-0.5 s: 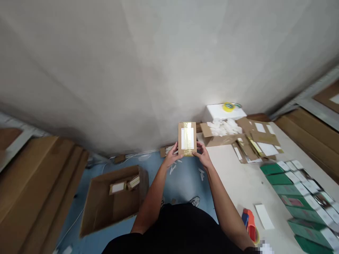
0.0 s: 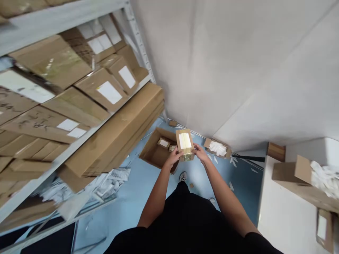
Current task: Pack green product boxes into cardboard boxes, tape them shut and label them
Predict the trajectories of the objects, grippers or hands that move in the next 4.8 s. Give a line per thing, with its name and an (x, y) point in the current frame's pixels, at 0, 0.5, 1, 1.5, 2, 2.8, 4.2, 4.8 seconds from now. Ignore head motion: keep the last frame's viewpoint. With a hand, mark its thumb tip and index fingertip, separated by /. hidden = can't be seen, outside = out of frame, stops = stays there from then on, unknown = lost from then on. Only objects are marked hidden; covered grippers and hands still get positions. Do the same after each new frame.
small taped cardboard parcel with white label: (185, 143) (156, 139) (167, 141) hidden hidden hidden hidden hidden
left hand: (184, 152)/(181, 145) (153, 139)/(147, 136) (189, 131)/(187, 126) (295, 184)/(291, 174) outside outside outside outside
right hand: (191, 150)/(190, 144) (172, 134)/(172, 127) (205, 142)/(207, 135) (305, 208)/(309, 201) outside outside outside outside

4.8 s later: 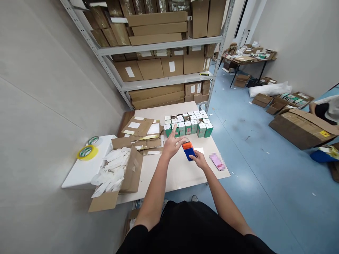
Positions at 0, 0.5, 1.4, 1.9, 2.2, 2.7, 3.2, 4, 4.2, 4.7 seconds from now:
orange and blue tape dispenser: (189, 150) (168, 146) (92, 169) (84, 174) (84, 169) stops
green product box with white lid: (201, 130) (201, 130) (201, 130) (201, 130) (201, 130) (201, 130) (201, 130) (195, 129) (194, 132) (172, 145)
left hand: (184, 140)/(185, 138) (135, 142)/(134, 137) (26, 208)/(32, 203) (51, 189)/(54, 185) (93, 157)/(96, 154) (162, 142)/(163, 138) (189, 134)/(187, 130) (196, 132)/(195, 127) (193, 132)/(192, 129) (171, 147)/(170, 144)
right hand: (189, 155)/(189, 153) (166, 151)/(168, 149) (90, 175)/(91, 172) (84, 176)/(82, 171) (113, 161)/(110, 155) (174, 147)/(176, 142) (199, 134)/(201, 129) (199, 129)/(199, 127) (197, 131)/(196, 130) (173, 142)/(174, 141)

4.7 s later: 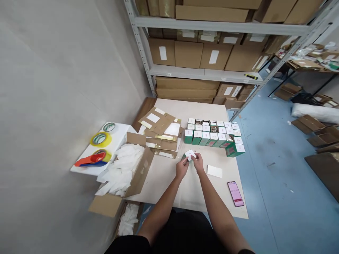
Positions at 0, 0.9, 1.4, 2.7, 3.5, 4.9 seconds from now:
green product box with white lid: (189, 156) (176, 171) (177, 172) stops
left hand: (188, 162)/(188, 156) (172, 176)/(171, 167) (173, 176)/(174, 170) (172, 179)/(174, 174) (170, 169)/(171, 167) (172, 183)/(175, 170)
right hand: (193, 156)/(193, 155) (178, 168)/(179, 172) (178, 179)/(177, 170) (175, 186)/(175, 173) (174, 180)/(175, 173) (172, 179)/(177, 172)

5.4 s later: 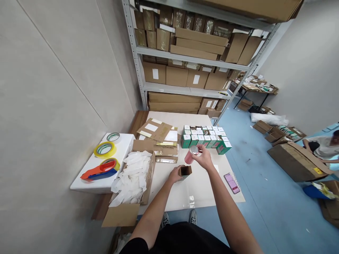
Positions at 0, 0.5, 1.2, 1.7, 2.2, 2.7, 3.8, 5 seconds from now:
pink tumbler with silver lid: (191, 155) (190, 154) (188, 151) (195, 149) (202, 148) (208, 149) (194, 152) (183, 164)
right hand: (193, 155)/(196, 148) (191, 152)/(194, 146) (193, 156)/(191, 141) (198, 160)/(198, 140) (203, 163)/(205, 141) (208, 165)/(210, 143) (194, 162)/(201, 142) (187, 170)/(188, 172)

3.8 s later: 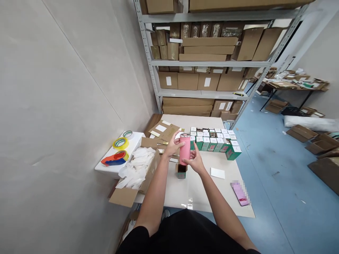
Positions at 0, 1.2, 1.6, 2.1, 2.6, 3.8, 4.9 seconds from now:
green product box with white lid: (182, 171) (182, 172) (181, 171) (180, 171) (180, 171) (180, 168) (176, 165)
pink tumbler with silver lid: (184, 150) (179, 162) (180, 169) hidden hidden hidden hidden
left hand: (186, 143)/(180, 130) (181, 162)/(179, 157) (181, 173)/(181, 170) (179, 170)/(179, 166) (177, 174)/(179, 168) (178, 173)/(181, 166) (118, 164)/(121, 161)
right hand: (183, 159)/(194, 142) (186, 169)/(187, 172) (185, 169)/(187, 172) (183, 173)/(185, 169) (183, 174)/(186, 171) (181, 174)/(181, 167) (130, 163)/(126, 159)

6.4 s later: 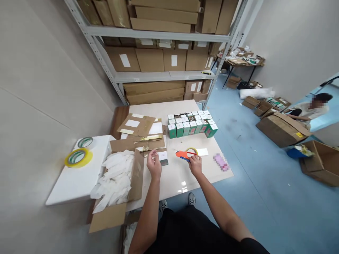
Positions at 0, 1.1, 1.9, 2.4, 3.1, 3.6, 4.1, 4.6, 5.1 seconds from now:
orange and blue tape dispenser: (187, 155) (211, 170) stops
flattened cardboard box with white label: (136, 125) (136, 125) (136, 125) (136, 126) (141, 125) (143, 119) (175, 120) (186, 137) (178, 162)
left hand: (156, 153)/(156, 150) (186, 150)/(183, 145) (126, 134)/(126, 130) (128, 133)/(124, 130) (125, 128)/(126, 127) (123, 125)/(122, 119) (155, 128)/(152, 120) (171, 147)/(163, 137) (165, 171)/(160, 167)
right hand: (188, 160)/(186, 159) (193, 153)/(191, 148) (149, 136)/(146, 131) (147, 139)/(146, 134) unknown

